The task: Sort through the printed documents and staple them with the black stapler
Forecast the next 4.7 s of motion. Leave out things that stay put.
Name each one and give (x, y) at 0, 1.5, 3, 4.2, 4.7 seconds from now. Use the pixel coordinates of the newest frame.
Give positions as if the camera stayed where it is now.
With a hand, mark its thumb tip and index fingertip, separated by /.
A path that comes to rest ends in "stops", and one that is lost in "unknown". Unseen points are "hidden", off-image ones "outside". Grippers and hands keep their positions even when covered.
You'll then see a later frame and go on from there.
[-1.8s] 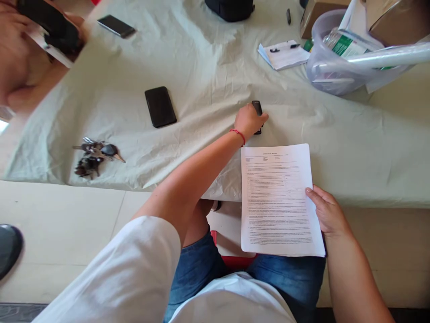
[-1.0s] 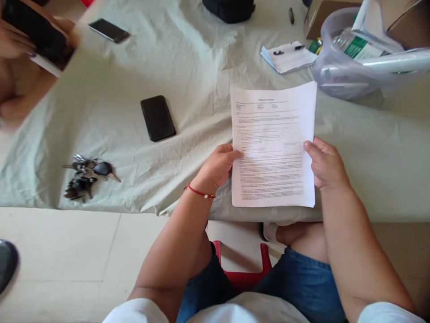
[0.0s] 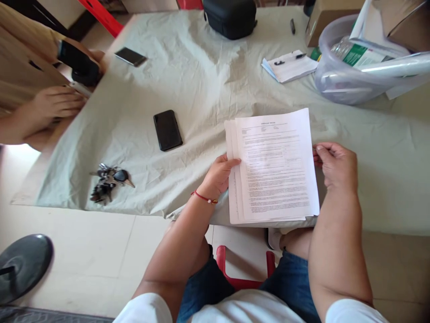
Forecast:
stack of printed documents: (272, 167) (282, 172) (296, 160) (293, 167) (293, 166)
left hand: (245, 160)/(246, 156) (251, 158)/(250, 156) (243, 147)/(241, 147) stops
right hand: (314, 142)/(314, 146) (307, 163)/(311, 156) (327, 162)/(335, 152) (320, 161)/(325, 152) (319, 161)/(325, 151)

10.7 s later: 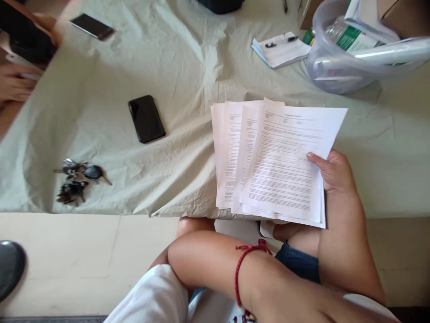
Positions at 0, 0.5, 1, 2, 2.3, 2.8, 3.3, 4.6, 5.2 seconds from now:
stack of printed documents: (275, 161) (286, 160) (278, 159) (292, 150) (283, 159) (280, 164) (279, 164) (282, 148) (272, 153)
right hand: (305, 155)/(307, 148) (313, 155)/(315, 144) (304, 150)/(310, 140) (319, 151)/(330, 141) (311, 154)/(318, 145) (304, 154)/(309, 144) (303, 153)/(309, 142) (304, 147)/(311, 138) (294, 152)/(300, 141)

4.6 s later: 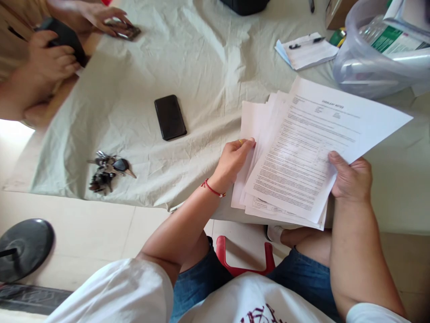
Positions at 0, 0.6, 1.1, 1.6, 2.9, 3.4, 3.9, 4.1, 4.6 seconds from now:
stack of printed documents: (304, 153) (291, 157) (299, 155) (302, 151) (297, 156) (302, 154) (297, 155) (294, 156) (290, 157)
left hand: (257, 138)/(255, 151) (254, 142)/(244, 147) (248, 137)/(242, 144) (247, 144)/(246, 134) (249, 143)/(244, 144) stops
right hand: (326, 153)/(334, 144) (315, 157)/(321, 146) (326, 154)/(335, 144) (327, 153)/(336, 142) (329, 151)/(334, 145) (335, 151)/(339, 142) (330, 151)/(333, 144) (328, 151)/(330, 143) (323, 150)/(324, 145)

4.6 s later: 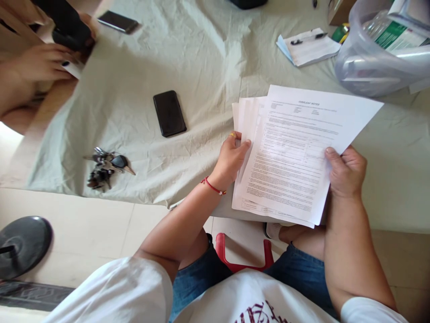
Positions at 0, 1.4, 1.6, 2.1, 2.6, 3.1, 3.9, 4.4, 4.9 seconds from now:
stack of printed documents: (290, 154) (297, 153) (290, 155) (282, 156) (283, 157) (284, 157) (288, 162) (304, 155) (295, 156)
right hand: (324, 148)/(325, 143) (335, 148)/(339, 139) (326, 147)/(328, 141) (313, 149)/(318, 148) (313, 151)/(317, 149) (313, 151)/(323, 145) (319, 150)/(320, 145) (345, 149)/(349, 142) (350, 145)/(355, 137)

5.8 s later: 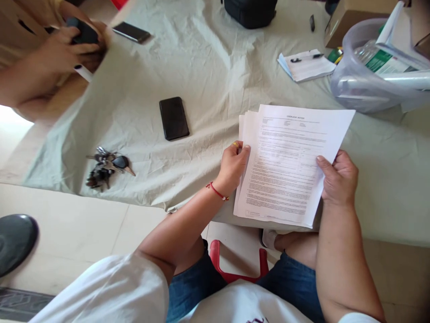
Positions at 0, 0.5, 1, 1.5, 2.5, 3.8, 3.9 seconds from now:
stack of printed documents: (286, 165) (294, 163) (288, 169) (288, 166) (281, 149) (330, 122) (319, 113)
left hand: (250, 144)/(248, 151) (248, 146)/(245, 153) (250, 145)/(245, 153) (250, 146)/(243, 153) (262, 136)/(249, 132) (264, 144)/(254, 141) (275, 159)/(274, 150)
right hand: (316, 155)/(322, 151) (337, 153)/(344, 155) (345, 150)/(350, 156) (327, 153)/(330, 154) (305, 164)/(306, 153) (314, 160)/(323, 138) (330, 157)/(324, 147)

